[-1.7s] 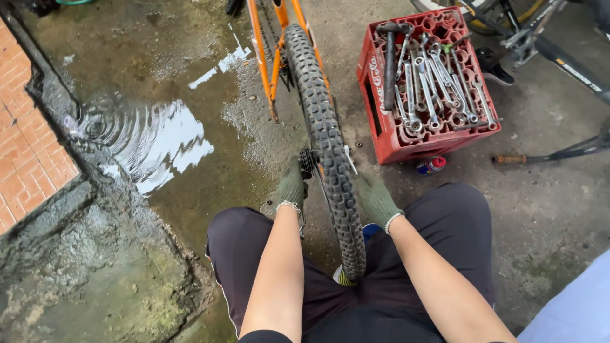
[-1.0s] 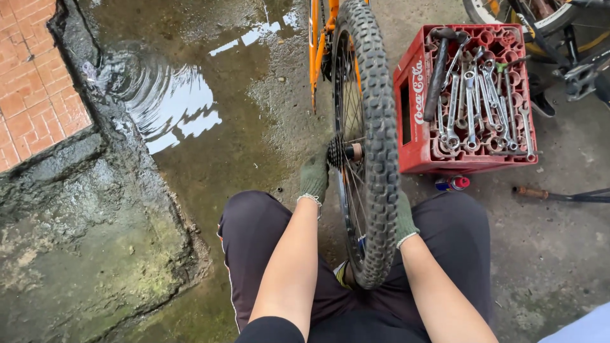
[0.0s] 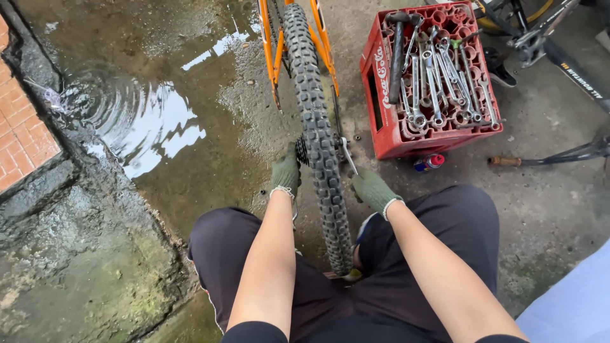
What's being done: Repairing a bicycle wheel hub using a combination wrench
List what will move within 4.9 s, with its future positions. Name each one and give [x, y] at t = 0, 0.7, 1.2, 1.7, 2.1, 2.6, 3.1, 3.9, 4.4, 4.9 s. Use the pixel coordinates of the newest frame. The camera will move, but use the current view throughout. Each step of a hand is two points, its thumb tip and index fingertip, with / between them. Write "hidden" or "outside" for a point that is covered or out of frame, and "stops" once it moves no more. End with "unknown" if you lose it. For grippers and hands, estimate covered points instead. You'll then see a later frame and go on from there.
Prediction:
bicycle wheel with knobby tire: [319, 145] [315, 142] [321, 137] [332, 137] [332, 139] [328, 140] [323, 141] [318, 142] stops
silver combination wrench: [354, 167] [359, 162] [352, 153] hidden hidden hidden hidden [344, 105] [356, 117] [357, 166]
right hand: [350, 176]/[352, 174] [356, 170]/[358, 169] [349, 158]/[351, 159] [350, 183]/[362, 176] [355, 174]/[363, 163] [340, 176]/[343, 180] [345, 144]/[345, 141] [324, 134]/[329, 125] [336, 132]/[339, 122] [347, 153]/[348, 149]

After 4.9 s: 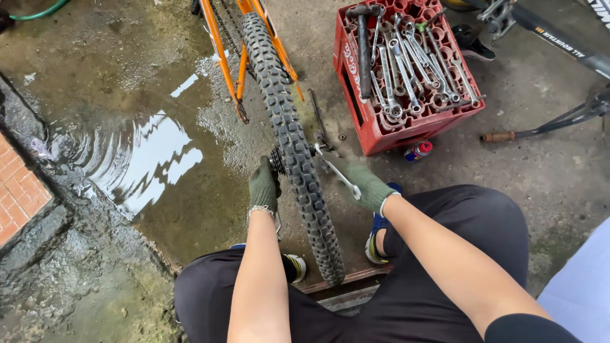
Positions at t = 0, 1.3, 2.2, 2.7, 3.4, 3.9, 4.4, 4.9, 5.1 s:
silver combination wrench: [338, 172] [315, 139] [319, 107] [338, 169] [315, 115] [316, 134] [318, 132] [315, 107] [315, 104]
right hand: [326, 162]/[327, 157] [305, 147]/[310, 150] [309, 151]/[313, 134] [323, 161]/[313, 145] [327, 143]/[328, 149] [311, 142]/[314, 144] [308, 145]/[313, 140] [303, 145]/[309, 125] [306, 139]/[317, 124]

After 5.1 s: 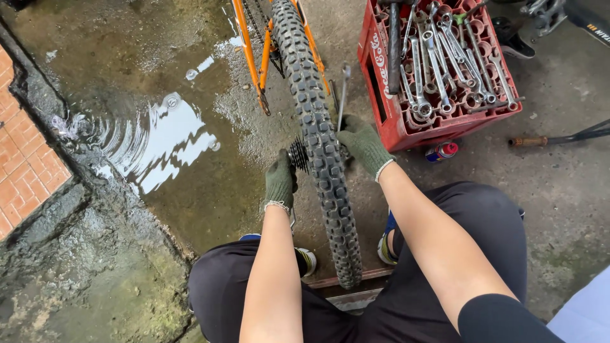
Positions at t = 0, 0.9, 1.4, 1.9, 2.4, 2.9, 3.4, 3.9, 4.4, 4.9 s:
bicycle wheel with knobby tire: [317, 149] [316, 149] [308, 149] stops
silver combination wrench: [342, 101] [360, 141] [360, 141] [359, 118] [341, 143] [343, 107] [365, 111] [379, 181] [350, 120] [351, 130]
right hand: [326, 134]/[337, 119] [365, 188]/[361, 182] [354, 169]/[358, 166] [337, 151]/[344, 154] [332, 143]/[336, 146] [324, 144]/[334, 131] [333, 145]/[339, 130] [357, 170]/[346, 148] [346, 152]/[351, 148] [332, 139]/[339, 152]

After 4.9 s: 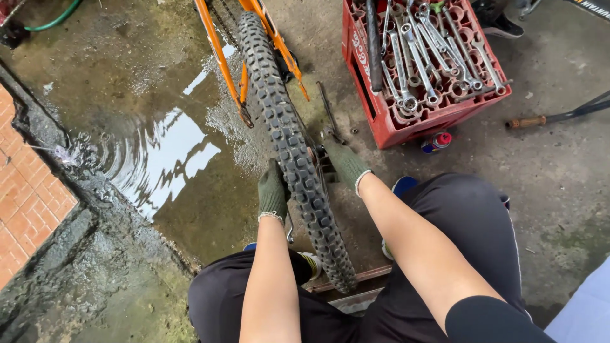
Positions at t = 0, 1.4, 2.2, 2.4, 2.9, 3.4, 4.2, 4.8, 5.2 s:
silver combination wrench: [322, 139] [342, 103] [381, 77] [435, 77] [437, 140] [409, 137] [383, 123] [370, 148] [354, 160]
left hand: [273, 160]/[282, 177] [271, 157]/[279, 174] [272, 157]/[280, 173] [272, 157]/[281, 172] [273, 157]/[283, 171] [278, 161]/[283, 164] [274, 166]/[288, 164] [281, 169]/[295, 168] [271, 168]/[279, 166]
right hand: [319, 142]/[330, 154] [328, 145]/[332, 130] [359, 122]/[357, 111] [410, 122]/[410, 113] [389, 132]/[388, 123] [380, 129]/[373, 127] [373, 150]/[359, 136] [362, 159]/[358, 142] [350, 169]/[346, 155]

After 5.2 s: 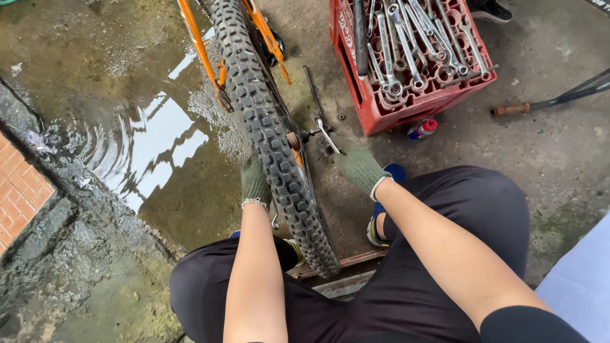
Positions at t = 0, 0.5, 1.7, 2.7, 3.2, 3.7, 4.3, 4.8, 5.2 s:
bicycle wheel with knobby tire: [275, 140] [277, 140] [277, 141] [290, 139] [294, 142] [294, 141] [288, 140] stops
silver combination wrench: [335, 148] [338, 150] [332, 157] [316, 124] [317, 90] [330, 90] [334, 124] [343, 137] [313, 98]
right hand: [330, 157]/[327, 142] [331, 159]/[330, 145] [334, 166]/[336, 165] [289, 124]/[299, 128] [288, 128]/[299, 118] [306, 132]/[315, 111] [329, 139]/[322, 125] [354, 168]/[343, 148] [334, 129]/[340, 128]

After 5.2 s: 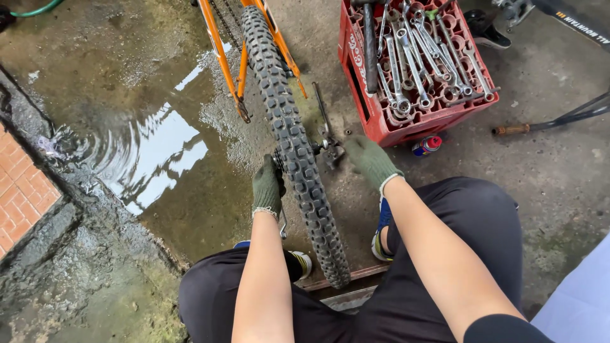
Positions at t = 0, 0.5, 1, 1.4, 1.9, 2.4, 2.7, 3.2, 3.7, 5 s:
bicycle wheel with knobby tire: [295, 151] [297, 153] [302, 151] [300, 152] [301, 151] [294, 153] [282, 156] [281, 174] [280, 159] [285, 157]
silver combination wrench: [322, 112] [323, 136] [328, 111] [331, 120] [326, 122] [334, 162] [334, 162] [331, 163] [334, 160] [404, 168]
left hand: [268, 155]/[275, 171] [269, 157]/[276, 173] [268, 156]/[276, 171] [269, 156]/[276, 172] [269, 157]/[277, 172] [274, 154]/[282, 170] [272, 167]/[276, 170] [266, 160]/[272, 164] [270, 158]/[279, 163] [261, 173]/[264, 164]
right hand: [344, 142]/[349, 141] [322, 138]/[324, 143] [319, 141]/[330, 128] [324, 147]/[323, 136] [356, 156]/[342, 146] [356, 158]/[352, 152] [349, 169]/[350, 164] [346, 165]/[346, 166] [342, 169]/[345, 175] [378, 142]/[376, 136]

